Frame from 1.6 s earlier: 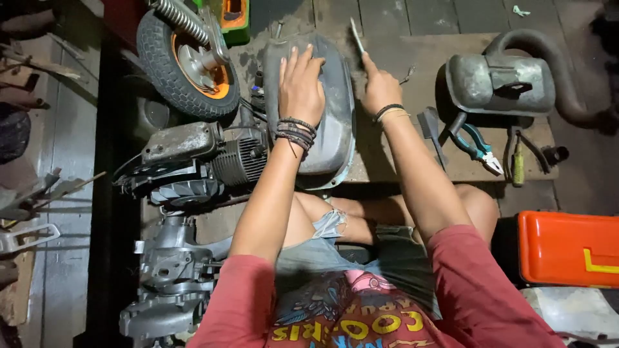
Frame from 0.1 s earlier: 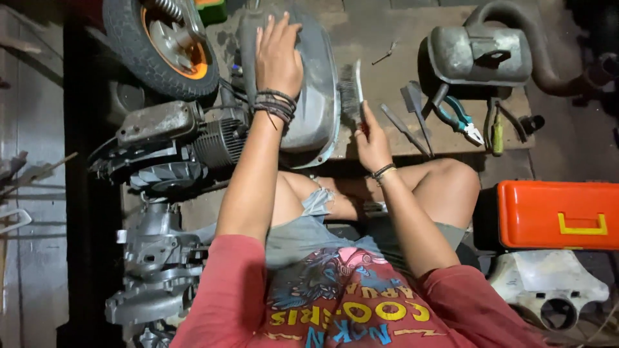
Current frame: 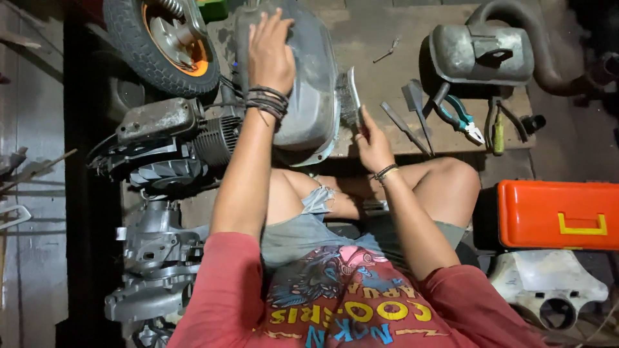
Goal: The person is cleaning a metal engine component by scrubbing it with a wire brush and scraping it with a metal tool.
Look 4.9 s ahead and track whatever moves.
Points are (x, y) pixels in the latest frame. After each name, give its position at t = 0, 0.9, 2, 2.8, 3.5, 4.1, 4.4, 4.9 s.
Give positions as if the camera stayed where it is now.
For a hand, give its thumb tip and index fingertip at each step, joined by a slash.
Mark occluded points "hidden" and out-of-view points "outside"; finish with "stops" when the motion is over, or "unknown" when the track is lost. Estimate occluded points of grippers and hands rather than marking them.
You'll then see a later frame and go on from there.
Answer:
grey metal fuel tank: (290, 79) (264, 75) (245, 76) (231, 81) (227, 84) (225, 84) (228, 87) (265, 72)
wire brush with red handle: (354, 104) (344, 101) (333, 82) (341, 95) (310, 99) (303, 113) (313, 115) (376, 93)
left hand: (277, 48)/(291, 22) (203, 54)/(210, 26) (181, 75)/(182, 48) (173, 94)/(164, 68) (164, 91)/(160, 73) (175, 86)/(173, 67) (174, 91)/(171, 70) (212, 71)/(214, 44)
right hand: (362, 139)/(363, 106) (350, 134)/(348, 110) (321, 124)/(328, 99) (337, 131)/(338, 110) (302, 140)/(308, 117) (289, 155)/(301, 129) (298, 155)/(310, 130) (351, 128)/(367, 108)

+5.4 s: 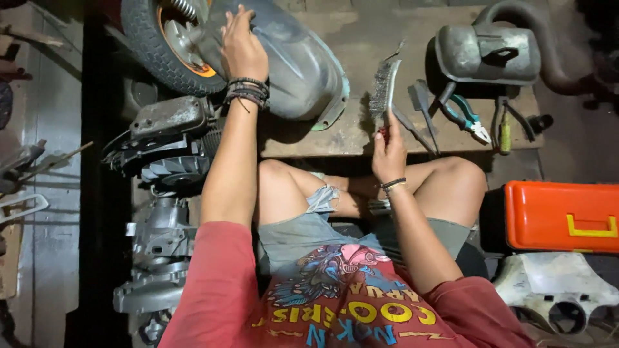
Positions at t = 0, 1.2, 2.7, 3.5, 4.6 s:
grey metal fuel tank: (279, 60) (270, 62) (269, 70) stops
wire brush with red handle: (384, 101) (318, 44) (330, 67) (346, 101) (343, 100)
left hand: (245, 38)/(254, 14) (245, 39)/(256, 20) (249, 43)/(257, 26) (243, 39)/(252, 21) (248, 38)/(256, 20)
right hand: (381, 137)/(390, 110) (332, 66)/(321, 45) (347, 97)/(335, 67) (362, 132)/(354, 103) (345, 138)/(345, 106)

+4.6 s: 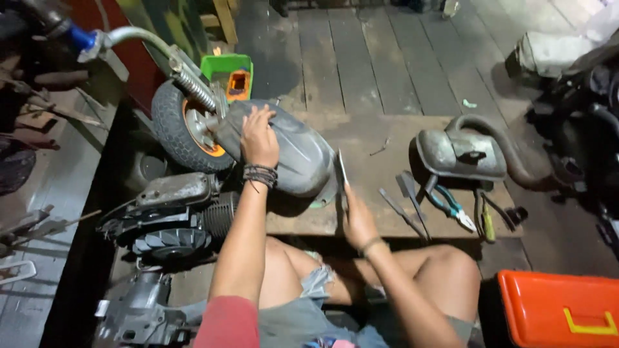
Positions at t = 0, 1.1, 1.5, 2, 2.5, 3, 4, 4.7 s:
grey metal fuel tank: (279, 150) (281, 146) (281, 145) (286, 142) stops
wire brush with red handle: (344, 180) (342, 174) (342, 147) (371, 178) (347, 164) (359, 151) (363, 155) (367, 168)
right hand: (345, 214)/(346, 185) (339, 208)/(342, 178) (341, 177)/(345, 150) (370, 211)/(376, 183) (354, 198)/(354, 168) (362, 183)/(363, 155) (357, 183)/(369, 158) (373, 189)/(376, 171)

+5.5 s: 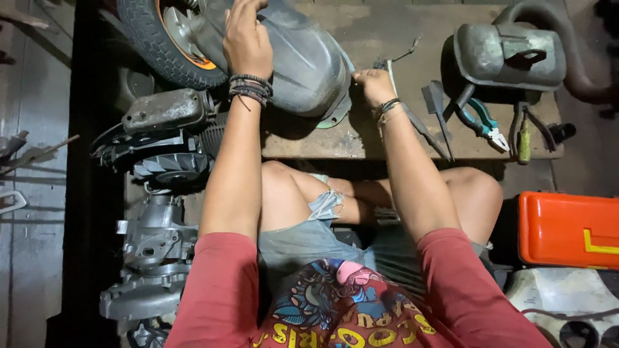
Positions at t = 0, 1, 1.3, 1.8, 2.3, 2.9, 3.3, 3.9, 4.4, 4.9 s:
grey metal fuel tank: (280, 58) (288, 59) (289, 58) (287, 62) (285, 64) (283, 60) (284, 59) (286, 60) (289, 62) (294, 49)
wire brush with red handle: (390, 79) (390, 79) (390, 79) (387, 96) (382, 92) (369, 91) (385, 81) (372, 84) (386, 92) (406, 102)
left hand: (255, 26)/(265, 4) (249, 26)/(259, 3) (255, 26)/(265, 1) (255, 33)/(268, 9) (256, 34)/(268, 11) (258, 34)/(269, 10) (256, 35)/(268, 12) (256, 33)/(268, 10) (270, 29)/(279, 7) outside
right hand: (357, 75)/(356, 82) (367, 79)/(356, 81) (367, 84)/(354, 83) (390, 115)/(402, 109) (377, 115)/(389, 104) (374, 119)/(380, 89) (380, 116)/(386, 87) (366, 117)/(377, 84) (382, 119)/(392, 92) (399, 133)/(411, 104)

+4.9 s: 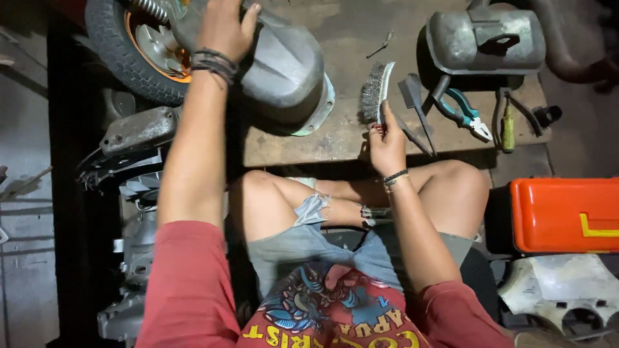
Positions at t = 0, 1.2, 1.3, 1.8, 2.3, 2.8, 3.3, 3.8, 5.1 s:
grey metal fuel tank: (259, 58) (252, 67) (251, 68) (254, 69) (255, 68) (257, 66) (255, 90) (262, 104) (264, 103)
wire brush with red handle: (378, 102) (336, 73) (338, 95) (339, 84) (336, 80) (341, 68) (338, 88) (351, 113) (378, 86)
left hand: (255, 8)/outside (250, 18)/outside (249, 19)/outside (255, 20)/(253, 3) (253, 19)/(252, 4) (256, 20)/(256, 9) (260, 50)/(261, 15) (266, 60)/(261, 40) (261, 63)/(259, 35)
right hand: (376, 132)/(385, 102) (339, 100)/(340, 70) (344, 137)/(343, 99) (342, 128)/(343, 92) (338, 118)/(340, 83) (342, 109)/(346, 74) (344, 112)/(341, 86) (358, 148)/(359, 119) (382, 126)/(387, 88)

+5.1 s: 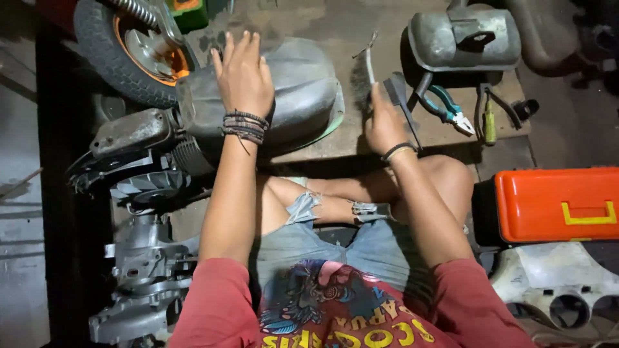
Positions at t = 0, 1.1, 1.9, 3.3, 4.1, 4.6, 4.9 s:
wire brush with red handle: (369, 83) (347, 85) (343, 103) (339, 92) (353, 97) (343, 96) (341, 90)
right hand: (374, 122)/(378, 85) (353, 116)/(355, 88) (351, 141)/(352, 105) (338, 133)/(342, 97) (356, 135)/(359, 100) (348, 128)/(347, 96) (344, 129)/(343, 92)

